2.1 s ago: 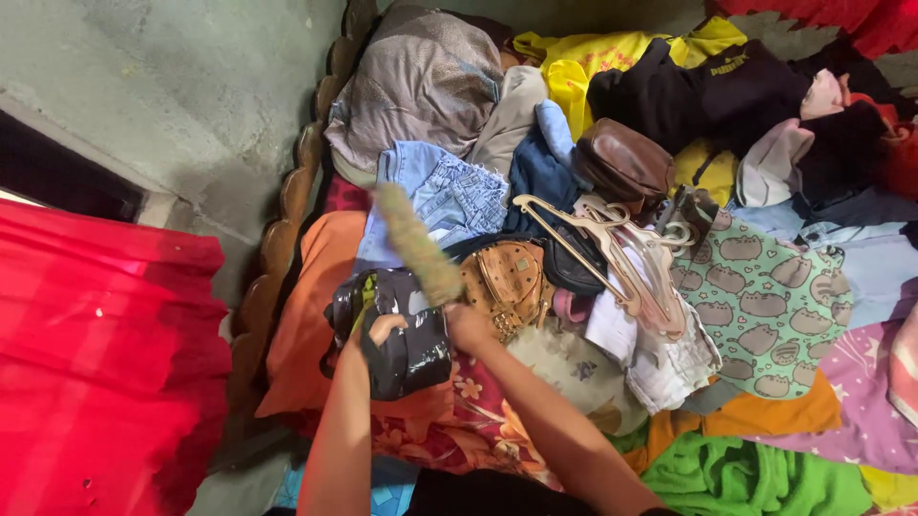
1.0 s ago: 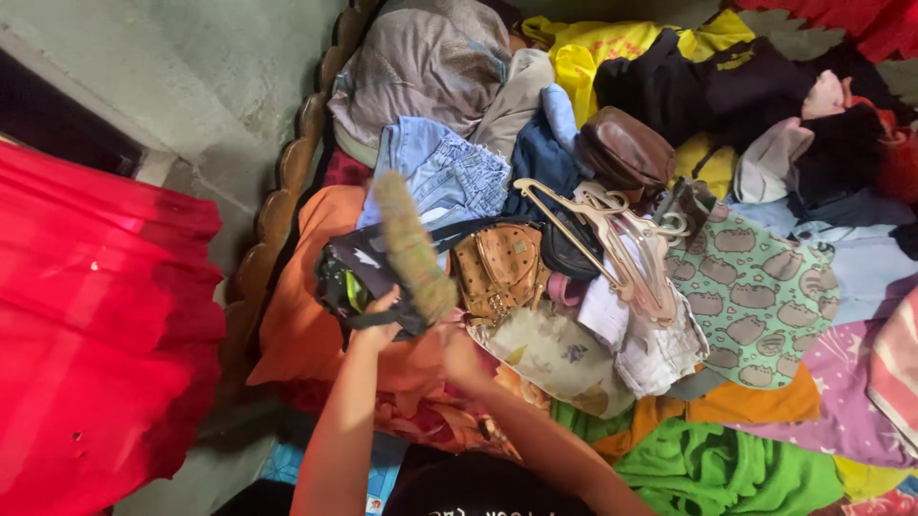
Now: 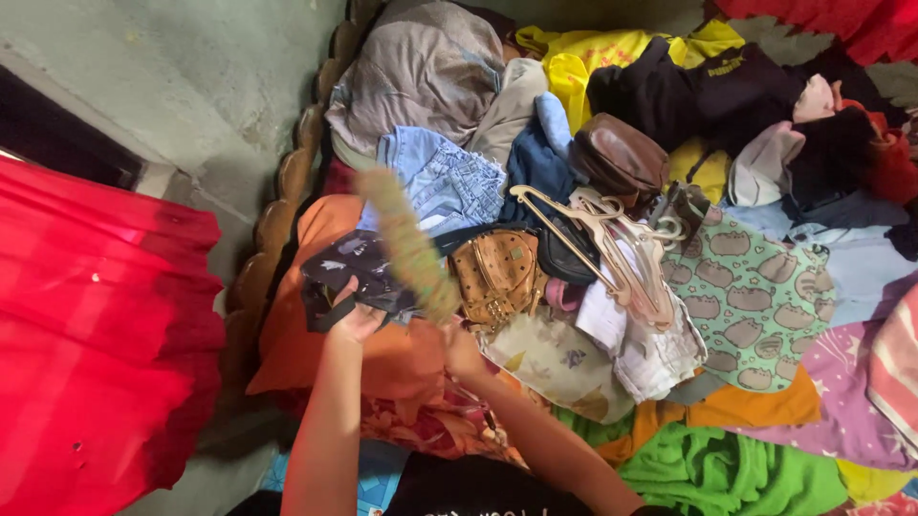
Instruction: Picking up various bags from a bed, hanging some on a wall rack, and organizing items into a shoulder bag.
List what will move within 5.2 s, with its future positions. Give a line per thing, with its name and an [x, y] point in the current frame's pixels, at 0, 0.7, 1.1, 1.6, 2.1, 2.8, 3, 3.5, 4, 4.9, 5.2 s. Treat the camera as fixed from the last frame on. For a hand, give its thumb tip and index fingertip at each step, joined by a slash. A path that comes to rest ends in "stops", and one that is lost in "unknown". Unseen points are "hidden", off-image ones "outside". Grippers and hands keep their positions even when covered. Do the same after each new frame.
multicolored duster: [410, 251] [404, 249] [405, 250] [410, 255] [441, 257] [417, 225] [443, 228] [443, 224] [436, 214] [412, 222] [453, 219]
black patterned bag with green contents: [359, 282] [356, 278] [352, 273] [375, 285] [390, 278] [368, 264] [367, 271] [376, 271] [372, 260] [370, 263] [383, 263]
left hand: [353, 273]/[375, 269] [398, 271]/[415, 272] [369, 256]/[392, 269] [397, 300]/[398, 294] [418, 348]/[419, 329] [375, 244]/[377, 247] [363, 249]/[365, 256] [382, 251]/[380, 261] [389, 235]/[406, 247] [412, 250]/[410, 263] [407, 250]/[414, 255]
right hand: [443, 328]/[442, 334] [430, 329]/[430, 324] [437, 336]/[432, 340] [443, 323]/[443, 330] [450, 316]/[451, 328] [441, 308]/[441, 313] [451, 307]/[444, 314] [459, 304]/[458, 308] [449, 293]/[445, 296] [435, 312]/[432, 318] [455, 291]/[457, 304]

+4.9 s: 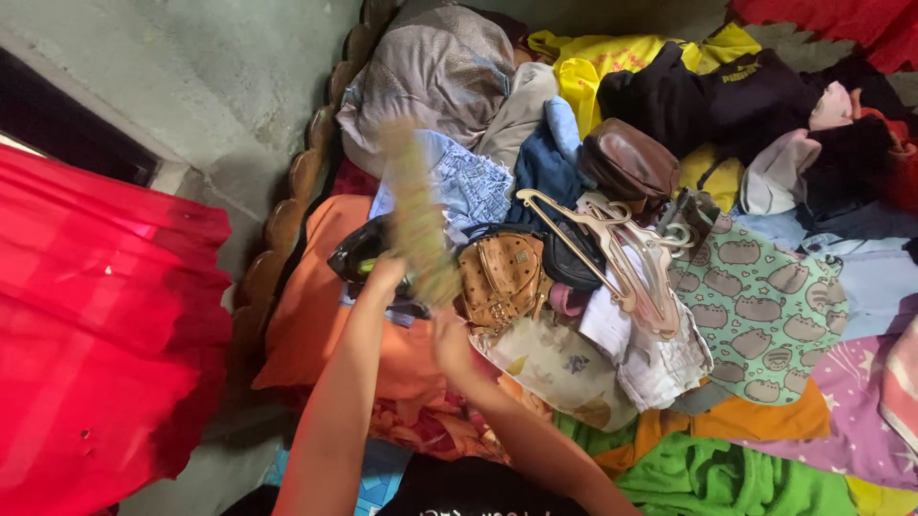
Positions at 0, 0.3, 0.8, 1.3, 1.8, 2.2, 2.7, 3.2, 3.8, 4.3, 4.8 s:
multicolored duster: [419, 222] [460, 221] [458, 215] [473, 229] [387, 224] [462, 212] [446, 221] [448, 204] [443, 224] [456, 224] [408, 223]
black patterned bag with green contents: [376, 261] [389, 261] [390, 253] [402, 266] [415, 241] [401, 274] [399, 284] [390, 284] [399, 279] [391, 273] [374, 259]
left hand: [418, 250]/[416, 263] [413, 249]/[419, 255] [419, 265]/[412, 251] [398, 315]/[401, 284] [392, 245]/[389, 241] [395, 268]/[400, 266] [404, 289]/[411, 255] [401, 264]/[394, 237] [411, 283]/[417, 285] [395, 263]/[403, 258] [382, 242]/[399, 249]
right hand: [439, 312]/[436, 319] [460, 292]/[460, 305] [468, 286]/[465, 295] [472, 291]/[463, 307] [443, 310]/[439, 302] [479, 291]/[478, 299] [471, 290]/[469, 301] [469, 279]/[472, 291] [458, 297]/[454, 311] [473, 302]/[471, 311] [449, 302]/[450, 311]

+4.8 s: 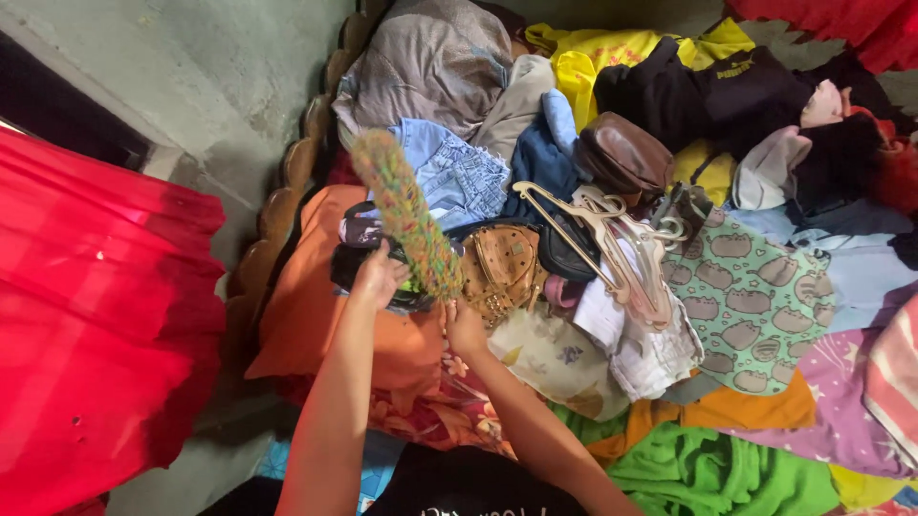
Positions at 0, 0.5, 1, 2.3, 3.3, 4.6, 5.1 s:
multicolored duster: [409, 222] [442, 224] [433, 234] [440, 227] [461, 239] [384, 224] [477, 201]
black patterned bag with green contents: [374, 258] [374, 251] [361, 258] [378, 248] [384, 247] [399, 318] [403, 306]
left hand: [383, 241]/[399, 248] [393, 241]/[393, 247] [368, 246]/[386, 250] [405, 287]/[396, 280] [389, 244]/[399, 242] [383, 248]/[385, 247] [383, 243]/[391, 245]
right hand: [451, 301]/[452, 310] [444, 299]/[441, 300] [453, 310]/[443, 317] [452, 296]/[452, 306] [461, 306]/[454, 319] [447, 303]/[448, 311] [482, 277]/[483, 280]

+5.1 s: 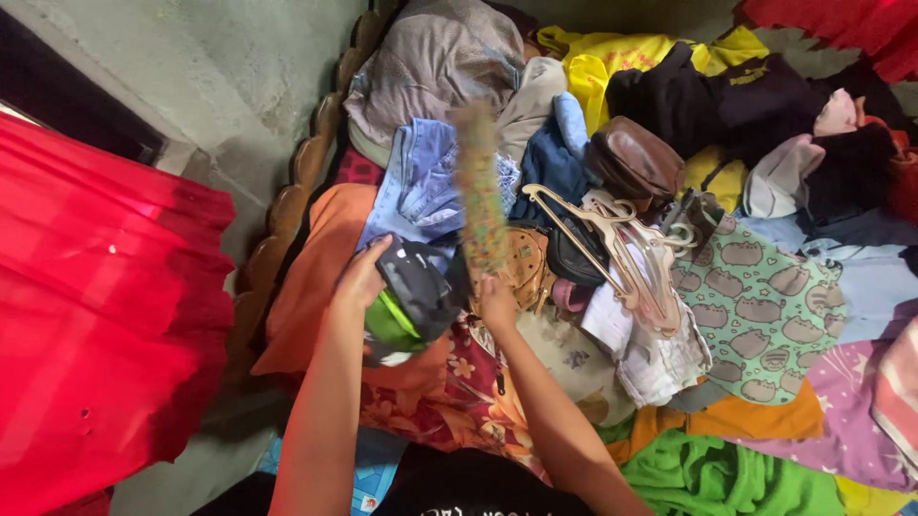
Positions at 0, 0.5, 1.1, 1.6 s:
multicolored duster: [482, 198] [409, 228] [423, 259] [474, 236]
black patterned bag with green contents: [406, 301] [388, 278] [383, 285] [397, 241]
left hand: [387, 237]/[395, 239] [408, 256]/[400, 249] [378, 252]/[383, 257] [419, 286]/[411, 277]
right hand: [485, 273]/[486, 277] [433, 307]/[436, 304] [446, 322]/[449, 323] [479, 297]/[473, 304]

